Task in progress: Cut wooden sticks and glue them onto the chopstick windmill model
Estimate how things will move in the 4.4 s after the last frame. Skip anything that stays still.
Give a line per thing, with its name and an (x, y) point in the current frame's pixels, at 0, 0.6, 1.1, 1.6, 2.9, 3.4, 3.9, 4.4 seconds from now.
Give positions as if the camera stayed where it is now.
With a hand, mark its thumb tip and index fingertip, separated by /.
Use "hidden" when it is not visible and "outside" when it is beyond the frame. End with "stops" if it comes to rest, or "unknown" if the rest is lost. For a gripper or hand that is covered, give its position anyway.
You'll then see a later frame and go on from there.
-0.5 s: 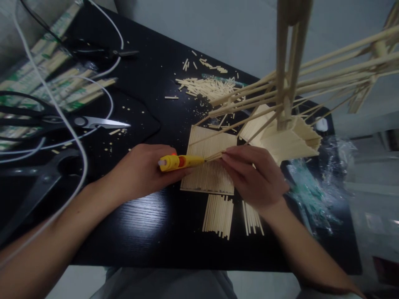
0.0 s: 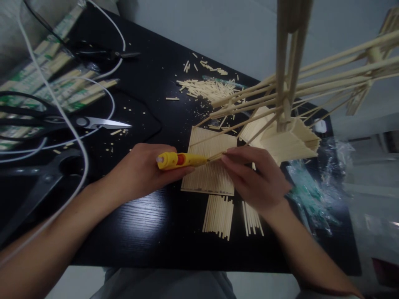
yellow hot glue gun: (179, 160) (179, 158) (180, 159) (180, 160) (179, 159) (180, 161) (181, 168) (184, 172)
left hand: (189, 168)/(168, 173) (192, 167)/(168, 174) (193, 167)/(167, 176) (190, 168)/(169, 174) (191, 166)/(171, 173) (187, 168)/(175, 171) (186, 175)/(172, 177) (188, 178)/(178, 179)

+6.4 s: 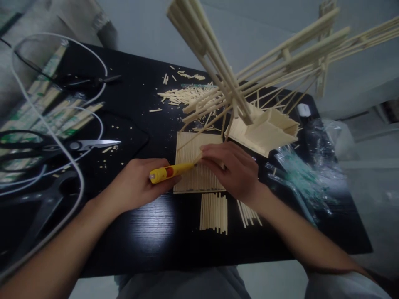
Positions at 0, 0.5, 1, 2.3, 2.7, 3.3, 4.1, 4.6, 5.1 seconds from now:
yellow hot glue gun: (170, 172) (170, 171) (170, 170) hidden hidden (163, 165) (166, 168) (161, 165) (167, 167)

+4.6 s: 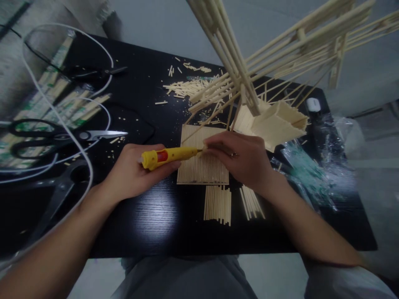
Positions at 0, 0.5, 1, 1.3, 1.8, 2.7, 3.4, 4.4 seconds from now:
yellow hot glue gun: (167, 155) (173, 159) (170, 156) (170, 154) (170, 152) (170, 152) (170, 152) (174, 163)
short wooden stick: (207, 147) (207, 147) (219, 144) stops
short wooden stick: hidden hidden hidden (230, 206) (231, 207) (229, 205) (234, 200) (218, 153)
left hand: (178, 164)/(161, 172) (180, 165)/(166, 172) (178, 162)/(165, 169) (177, 160)/(163, 167) (176, 159)/(166, 163) (176, 158)/(166, 162) (176, 158)/(165, 163) (180, 169)/(164, 174)
right hand: (206, 149)/(204, 146) (206, 149)/(204, 146) (213, 155)/(206, 142) (231, 205)/(232, 188) (231, 218)/(234, 199) (227, 213)/(229, 194) (231, 201)/(235, 198) (222, 152)/(220, 150)

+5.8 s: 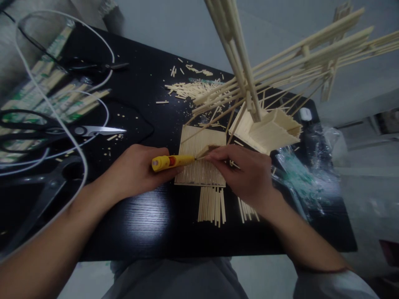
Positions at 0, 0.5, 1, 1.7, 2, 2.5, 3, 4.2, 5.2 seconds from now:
yellow hot glue gun: (172, 161) (173, 161) (174, 161) (173, 162) (173, 166) (172, 164) (168, 157) (169, 154) (166, 154)
left hand: (179, 169)/(161, 173) (179, 168)/(161, 173) (180, 168)/(162, 173) (178, 168)/(160, 173) (179, 173)/(160, 176) (179, 172)/(161, 175) (179, 166)/(159, 171) (179, 164)/(169, 168) (182, 162)/(165, 167)

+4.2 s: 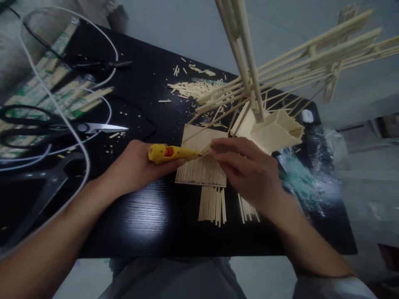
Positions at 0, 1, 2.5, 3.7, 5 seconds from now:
left hand: (181, 163)/(170, 167) (184, 161)/(167, 166) (184, 159)/(175, 158) (185, 163)/(166, 168) (184, 163)/(169, 166)
right hand: (217, 155)/(210, 158) (216, 156)/(209, 158) (217, 156)/(209, 157) (213, 153)/(208, 157) (206, 151)/(204, 150)

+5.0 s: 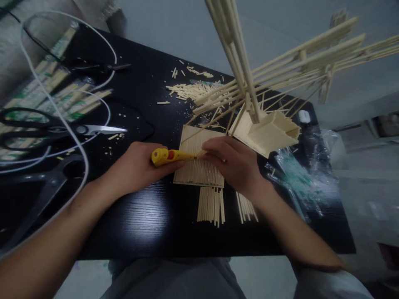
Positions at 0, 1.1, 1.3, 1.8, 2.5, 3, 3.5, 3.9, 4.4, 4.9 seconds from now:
short wooden stick: (204, 153) (203, 152) (203, 153) (203, 153) (204, 152) (203, 152) (205, 150) (205, 150) (206, 149) (223, 147)
right hand: (204, 152)/(202, 150) (208, 154)/(201, 153) (206, 153)/(201, 154) (205, 153)/(203, 155) (206, 153)/(202, 155) (206, 153)/(202, 155) (205, 155)/(202, 147) (206, 154)/(207, 156) (206, 154)/(207, 157) (227, 205)/(226, 193)

